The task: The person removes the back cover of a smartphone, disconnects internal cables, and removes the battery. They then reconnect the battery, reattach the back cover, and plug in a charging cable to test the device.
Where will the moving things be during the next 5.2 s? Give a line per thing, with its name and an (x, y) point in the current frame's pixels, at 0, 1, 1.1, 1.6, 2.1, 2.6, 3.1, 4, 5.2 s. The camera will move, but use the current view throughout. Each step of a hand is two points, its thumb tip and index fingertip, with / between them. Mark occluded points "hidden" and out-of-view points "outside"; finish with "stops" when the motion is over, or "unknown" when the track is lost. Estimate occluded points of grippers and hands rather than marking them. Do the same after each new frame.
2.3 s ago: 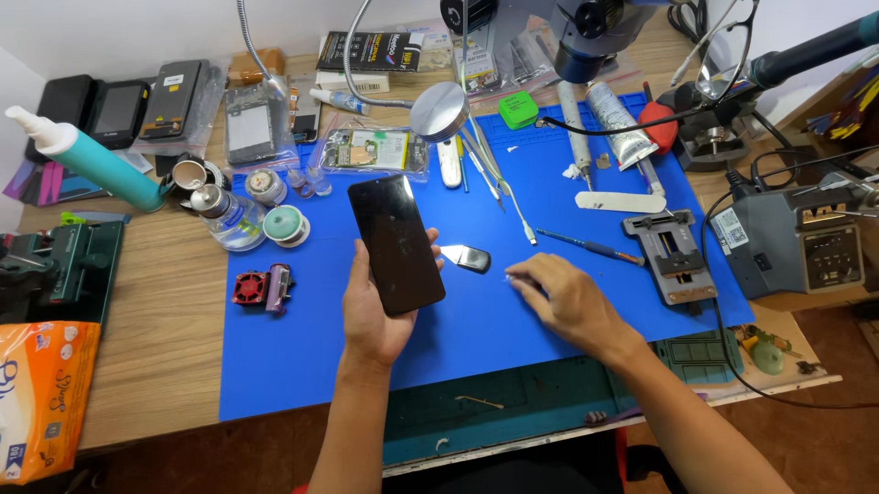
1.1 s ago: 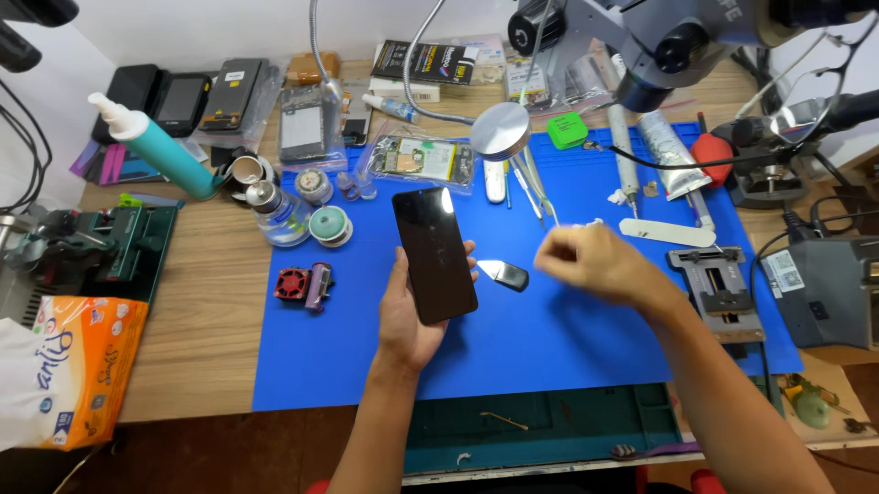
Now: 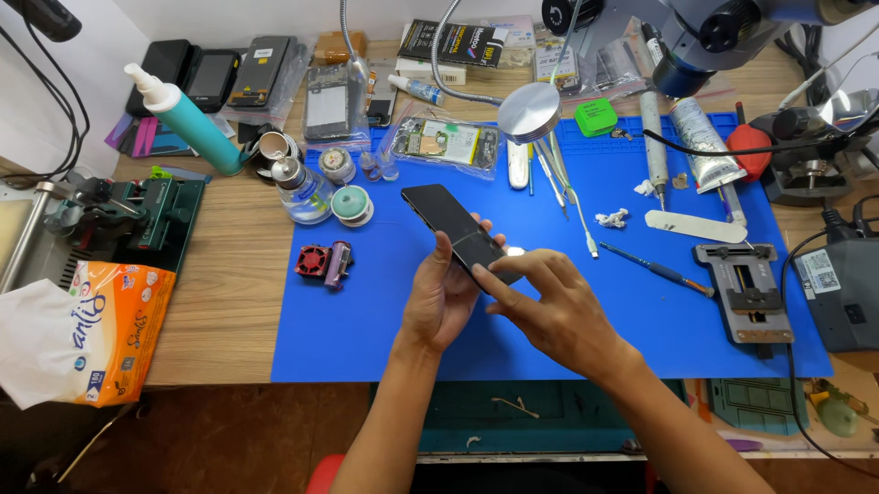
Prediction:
black smartphone: (457, 233) (455, 244) (462, 248) (452, 243) (453, 251) (473, 256) (487, 270) (484, 277) (473, 281)
crumpled white tissue wad: (611, 218) (611, 218) (611, 218) (611, 218) (614, 219) (583, 220) (535, 216) (509, 267) (489, 306)
left hand: (440, 238)/(478, 226) (420, 253)/(478, 220) (424, 259)/(485, 223) (438, 239)/(471, 230) (468, 260)/(466, 248) (496, 270)/(484, 248) (509, 282)/(492, 232) (505, 291)/(484, 232) (489, 290)/(468, 243)
right hand: (493, 309)/(474, 279) (518, 302)/(532, 323) (501, 314)/(531, 319) (545, 271)/(565, 299) (598, 233)/(615, 257) (588, 230)/(587, 222) (541, 230)/(537, 216) (517, 276)/(513, 274) (498, 315)/(495, 312)

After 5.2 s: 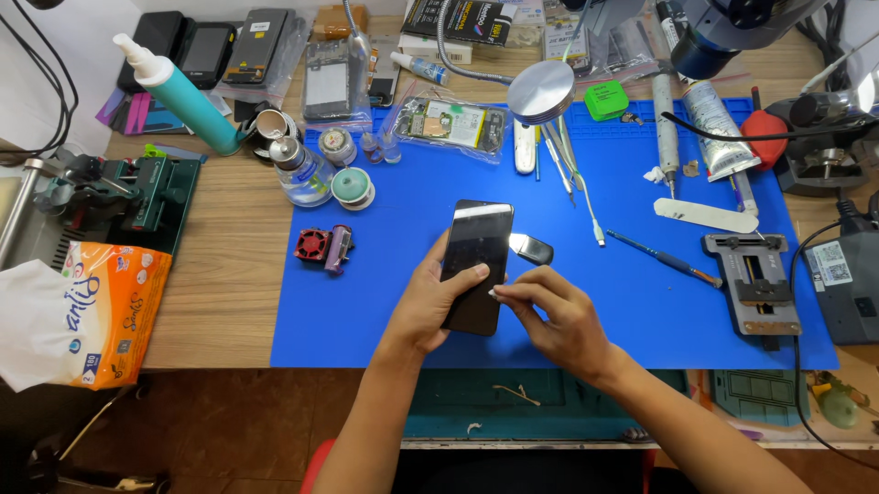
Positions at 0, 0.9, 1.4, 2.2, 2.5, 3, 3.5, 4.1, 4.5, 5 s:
black smartphone: (477, 266) (446, 231) (455, 235) (469, 225) (498, 236) (521, 263) (511, 239) (532, 232) (512, 255) (455, 239)
crumpled white tissue wad: (494, 292) (484, 296) (505, 276) (556, 246) (474, 283) (535, 160) (665, 216) stops
left hand: (493, 276)/(472, 228) (470, 241)/(409, 213) (483, 246)/(419, 221) (444, 221)/(441, 193) (421, 236)/(478, 202) (525, 280)/(506, 222) (498, 233)/(501, 192) (486, 231)/(444, 188) (367, 228)/(432, 250) (427, 226)/(459, 218)
right hand: (502, 301)/(499, 298) (489, 306)/(486, 303) (514, 287)/(513, 284) (569, 257)/(561, 249) (486, 290)/(477, 288) (542, 166)/(545, 158) (533, 248)/(522, 221) (562, 245)/(547, 220) (545, 261)/(533, 236) (505, 271)/(487, 249)

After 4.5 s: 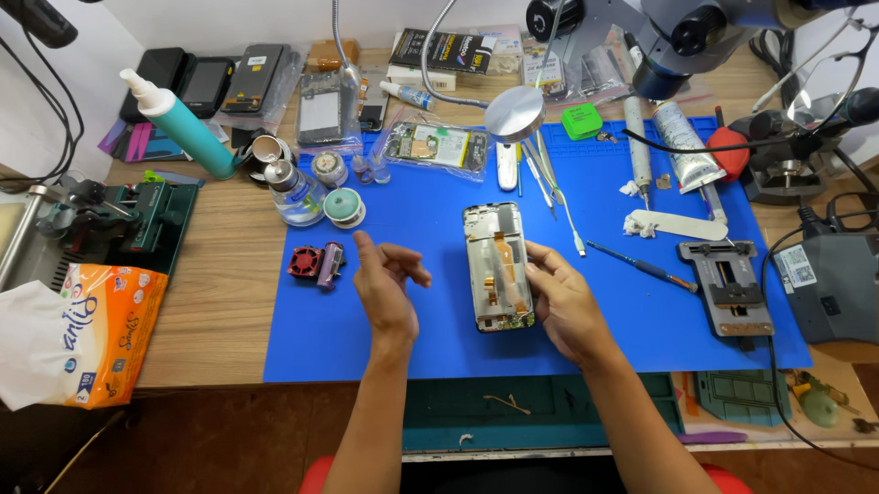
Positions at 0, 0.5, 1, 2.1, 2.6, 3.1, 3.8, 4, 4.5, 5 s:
black smartphone: (497, 266) (442, 252) (412, 248) (410, 253) (419, 262) (420, 266) (420, 265) (416, 265) (454, 273) (481, 276)
crumpled white tissue wad: (639, 225) (639, 225) (639, 225) (510, 388) (504, 406) stops
green phone motherboard: (422, 143) (422, 143) (422, 143) (422, 143) (422, 143) (422, 143) (414, 146) (430, 156) (535, 226) (509, 251)
left hand: (357, 243)/(421, 263) (415, 240)/(445, 232) (382, 244)/(418, 226) (384, 248)/(416, 229) (392, 255)/(427, 239) (391, 257)/(428, 243) (399, 258)/(433, 244) (405, 259)/(426, 241) (450, 274)/(451, 246) (507, 283)/(501, 278)
right hand: (529, 271)/(517, 248) (491, 281)/(474, 262) (546, 245)/(551, 229) (516, 403)/(512, 399) (517, 414)/(501, 404) (452, 173)/(455, 167) (434, 158)/(434, 147) (449, 168)/(453, 155) (564, 247)/(568, 231) (539, 269)/(543, 256)

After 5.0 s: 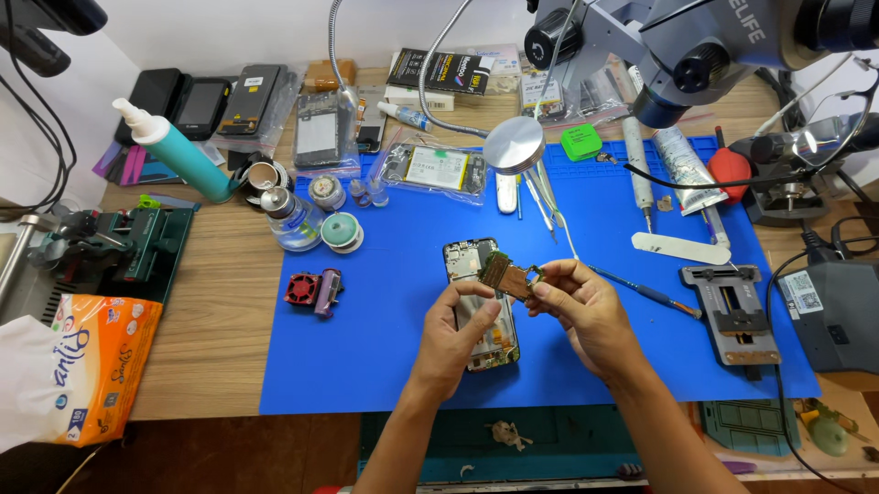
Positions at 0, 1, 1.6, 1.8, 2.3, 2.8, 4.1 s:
black smartphone: (481, 305) (515, 366) (501, 322) (499, 319) (498, 317) (500, 316) (492, 299)
green phone motherboard: (508, 276) (526, 340) (535, 251) (526, 253) (505, 269) (504, 272) (481, 261)
left hand: (507, 313)/(500, 306) (516, 374)/(516, 377) (499, 312)/(498, 284) (488, 308)/(494, 282) (491, 307)/(499, 281) (496, 304)/(503, 280) (486, 311)/(474, 271)
right hand: (539, 295)/(543, 280) (543, 344)/(530, 334) (568, 252)/(565, 254) (557, 253)/(555, 251) (532, 268)/(531, 264) (530, 270)/(532, 263) (496, 317)/(496, 308)

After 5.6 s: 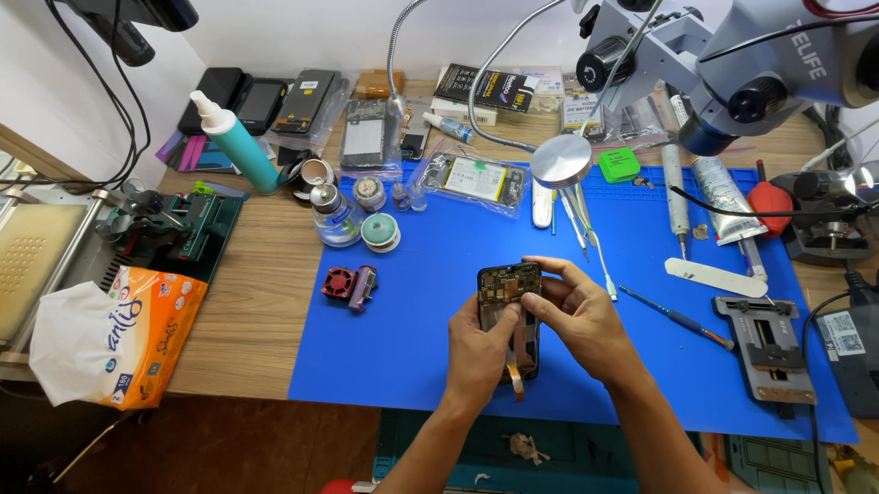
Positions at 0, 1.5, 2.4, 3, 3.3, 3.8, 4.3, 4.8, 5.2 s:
black smartphone: (510, 322) (520, 330) (495, 305) (503, 307) (495, 302) (505, 305) (513, 310) (506, 307) (511, 313)
green phone motherboard: (508, 285) (520, 284) (480, 262) (492, 267) (477, 262) (490, 269) (499, 274) (488, 271) (497, 279)
left hand: (518, 308)/(523, 299) (533, 319)/(540, 298) (482, 295)/(495, 269) (500, 312)/(499, 279) (504, 309)/(495, 271) (507, 305)/(507, 274) (495, 311)/(505, 276) (508, 314)/(502, 274) (517, 316)/(510, 285)
right hand: (528, 304)/(522, 270) (524, 305)/(523, 256) (555, 282)/(553, 261) (519, 313)/(530, 308) (535, 355)/(545, 330) (509, 324)/(529, 326) (521, 314)/(533, 313) (521, 339)/(538, 344) (516, 336)/(530, 328)

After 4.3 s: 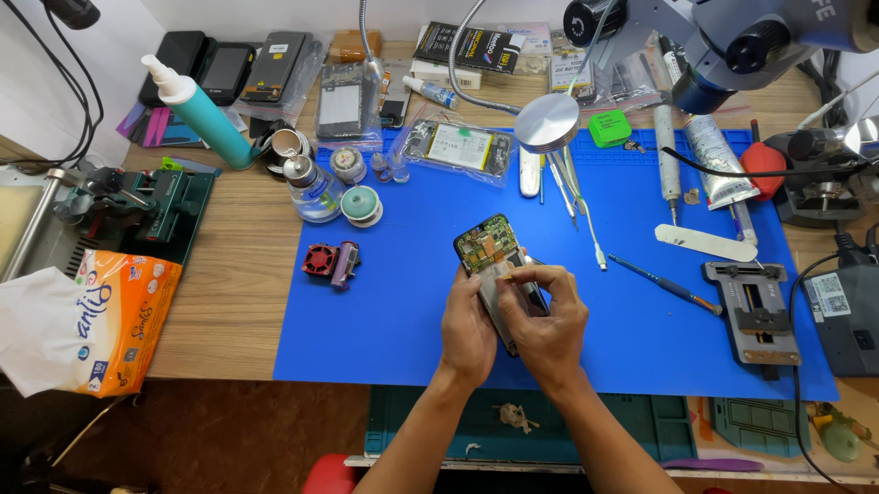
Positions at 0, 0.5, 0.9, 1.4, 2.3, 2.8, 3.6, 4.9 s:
black smartphone: (500, 281) (492, 279) (498, 285) (507, 287) (512, 292) (509, 302) (518, 315) (515, 307)
green phone motherboard: (485, 246) (473, 242) (483, 251) (492, 254) (499, 256) (500, 259) (511, 263) (513, 263)
left hand: (481, 283)/(492, 248) (495, 286)/(488, 245) (503, 288)/(496, 256) (490, 297)/(496, 252) (496, 299)/(506, 258) (491, 288)/(520, 259) (528, 334)/(509, 263) (510, 288)/(522, 271)
right hand: (507, 285)/(520, 284) (508, 311)/(526, 316) (503, 308)/(517, 300) (503, 298)/(504, 285) (509, 294)/(509, 279) (512, 296)/(502, 285) (521, 288)/(508, 228) (515, 288)/(519, 208)

